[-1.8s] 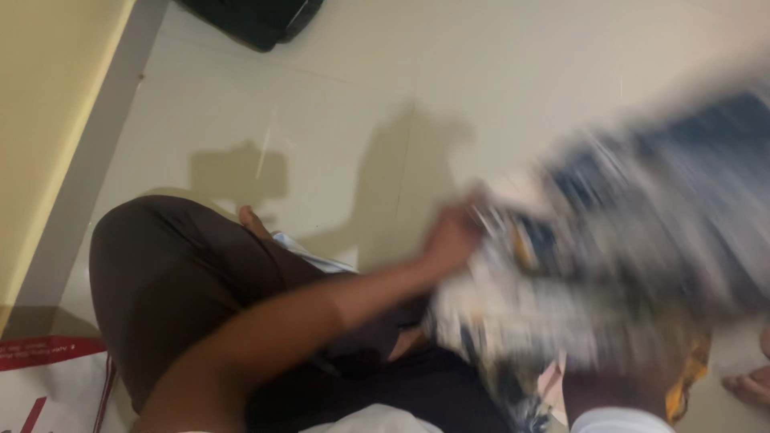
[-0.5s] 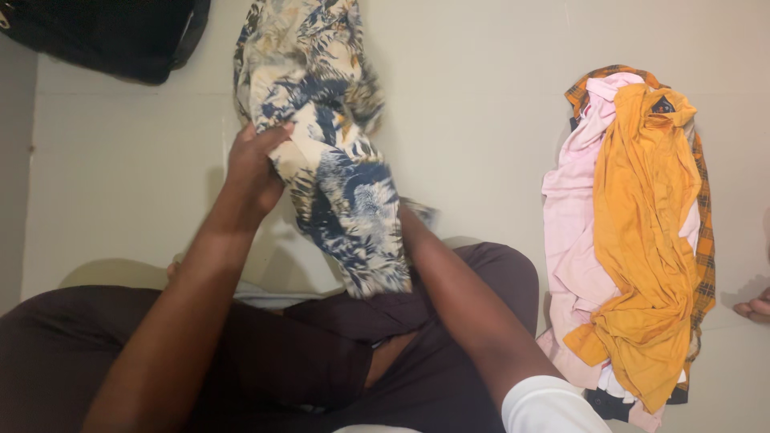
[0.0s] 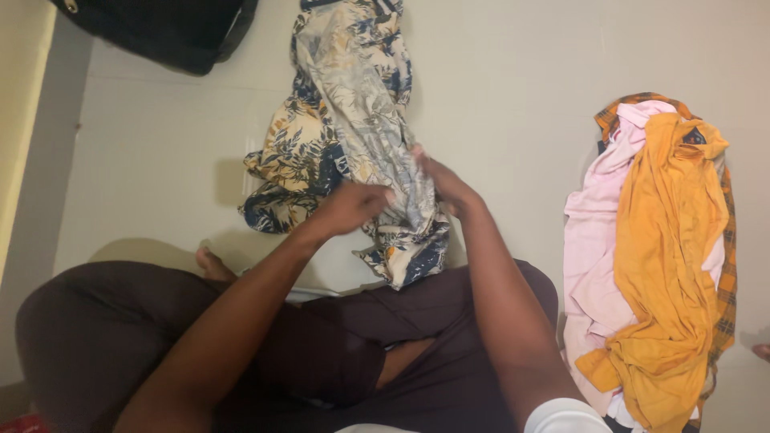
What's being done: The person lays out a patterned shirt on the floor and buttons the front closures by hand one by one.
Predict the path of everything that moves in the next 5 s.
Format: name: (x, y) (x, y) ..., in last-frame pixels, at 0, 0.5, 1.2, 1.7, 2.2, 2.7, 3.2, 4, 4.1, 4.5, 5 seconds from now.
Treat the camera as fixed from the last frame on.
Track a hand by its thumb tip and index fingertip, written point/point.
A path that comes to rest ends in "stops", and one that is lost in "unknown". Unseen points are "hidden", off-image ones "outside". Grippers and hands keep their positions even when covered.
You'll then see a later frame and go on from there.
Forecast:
blue and cream leaf-patterned shirt: (355, 132) (363, 131) (381, 134) (368, 132) (352, 129) (335, 121) (337, 124) (350, 113) (356, 111) (362, 124) (361, 126)
left hand: (385, 201)/(381, 187) (278, 155)/(241, 138) (311, 185)/(300, 128) (257, 163)/(237, 134) (367, 183)/(362, 177) (305, 162)/(309, 154) (326, 166)/(332, 174) (316, 175)/(309, 147) (313, 170)/(301, 147) (293, 160)/(291, 145) (308, 166)/(272, 144)
right hand: (421, 154)/(413, 161) (465, 140)/(464, 134) (455, 165)/(459, 144) (447, 162)/(475, 147) (380, 182)/(378, 157) (414, 175)/(420, 153) (481, 136)/(497, 119) (443, 159)/(446, 151) (453, 150)/(458, 146) (429, 166)/(429, 165) (433, 164)/(435, 169)

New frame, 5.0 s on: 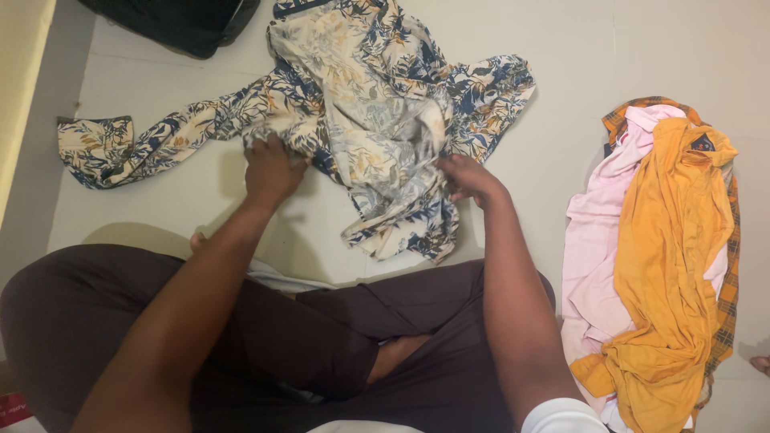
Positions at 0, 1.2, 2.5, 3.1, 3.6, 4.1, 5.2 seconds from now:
blue and cream leaf-patterned shirt: (367, 120) (367, 104) (356, 140) (365, 136) (372, 132) (378, 125) (373, 117)
left hand: (311, 160)/(275, 136) (305, 168)/(303, 154) (334, 232)/(337, 188) (369, 56)/(363, 40) outside (420, 9)/outside (420, 55)/(410, 14)
right hand: (439, 163)/(440, 168) (450, 142)/(437, 143) (419, 192)/(420, 172) (405, 172)/(410, 143) (433, 161)/(424, 133) (520, 144)/(536, 149) (452, 143)/(458, 113)

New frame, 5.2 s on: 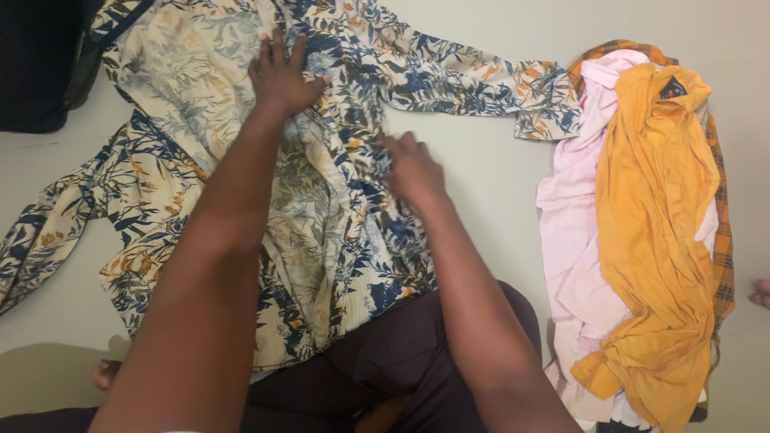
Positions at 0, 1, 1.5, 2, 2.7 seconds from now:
blue and cream leaf-patterned shirt: (295, 162) (257, 166) (267, 164) (267, 166) (253, 170)
left hand: (328, 79)/(304, 36) (90, 38)/(37, 22) (183, 56)/(154, 24) (135, 46)/(127, 51) (81, 56)/(84, 55)
right hand: (387, 174)/(385, 139) (340, 205)/(341, 179) (339, 200)/(341, 176) (343, 199)/(344, 177) (339, 200)/(350, 177)

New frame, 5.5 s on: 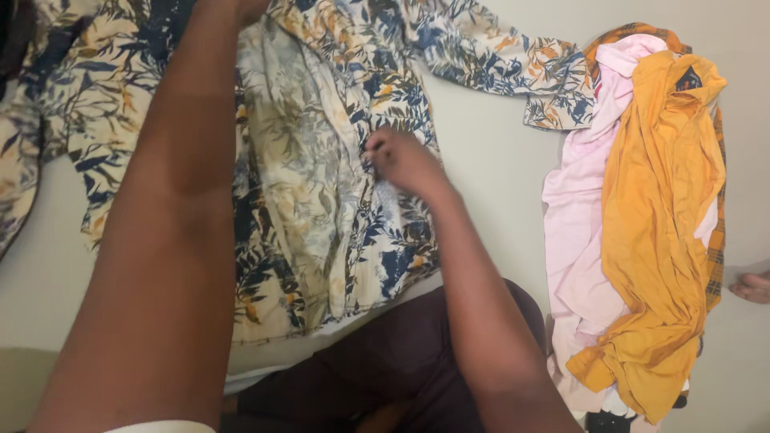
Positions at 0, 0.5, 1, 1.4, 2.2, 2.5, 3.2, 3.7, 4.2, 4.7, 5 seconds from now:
blue and cream leaf-patterned shirt: (283, 126) (296, 147) (285, 144) (293, 152) (284, 159) (290, 158) (286, 163) (285, 143) (307, 136) (287, 113) (289, 121)
right hand: (374, 158)/(373, 159) (428, 168)/(437, 166) (440, 185)/(450, 183) (382, 192)/(393, 181) (333, 251)/(323, 216) (343, 267)/(342, 236) (326, 278)/(323, 279) (348, 234)/(369, 180) (335, 287)/(341, 268) (325, 266)/(334, 267) (321, 271)/(334, 269)

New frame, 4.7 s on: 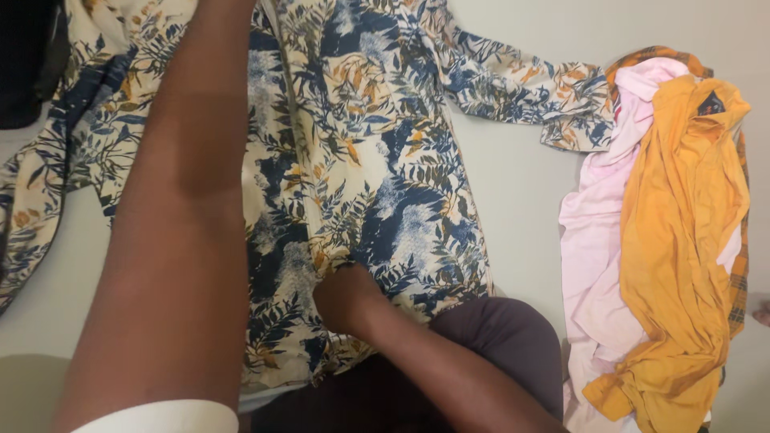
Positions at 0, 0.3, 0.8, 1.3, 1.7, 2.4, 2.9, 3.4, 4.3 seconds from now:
blue and cream leaf-patterned shirt: (295, 156) (297, 163) (292, 167) (291, 171) (294, 186) (305, 169) (302, 171) (313, 180) (343, 153)
right hand: (333, 311)/(342, 311) (329, 316)/(342, 313) (332, 341)/(340, 320) (309, 356)/(344, 348) (432, 188)/(433, 180) (388, 180)/(398, 149) (383, 179)/(398, 144) (442, 226)/(459, 207) (419, 152)/(431, 116)

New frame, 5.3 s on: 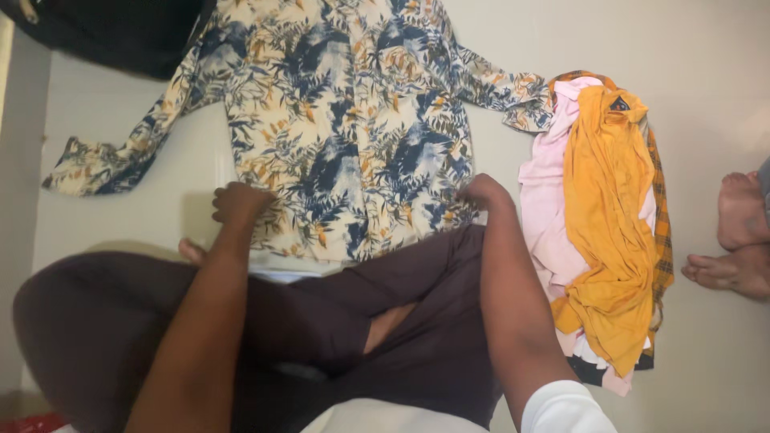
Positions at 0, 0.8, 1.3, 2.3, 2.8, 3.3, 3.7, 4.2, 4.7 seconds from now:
blue and cream leaf-patterned shirt: (349, 108) (342, 116) stops
left hand: (274, 196)/(237, 194) (349, 246)/(337, 207) (347, 250)/(335, 209) (345, 214)/(345, 204) (345, 207)/(345, 200) (345, 204)/(345, 198) (346, 204)/(346, 199) (345, 197)/(348, 196) (346, 195)/(345, 195)
right hand: (457, 198)/(470, 197) (402, 227)/(406, 220) (416, 217)/(427, 215) (361, 213)/(367, 200) (368, 242)/(367, 214) (361, 197)/(359, 192) (363, 199)/(365, 190) (369, 197)/(359, 194) (355, 195)/(354, 197)

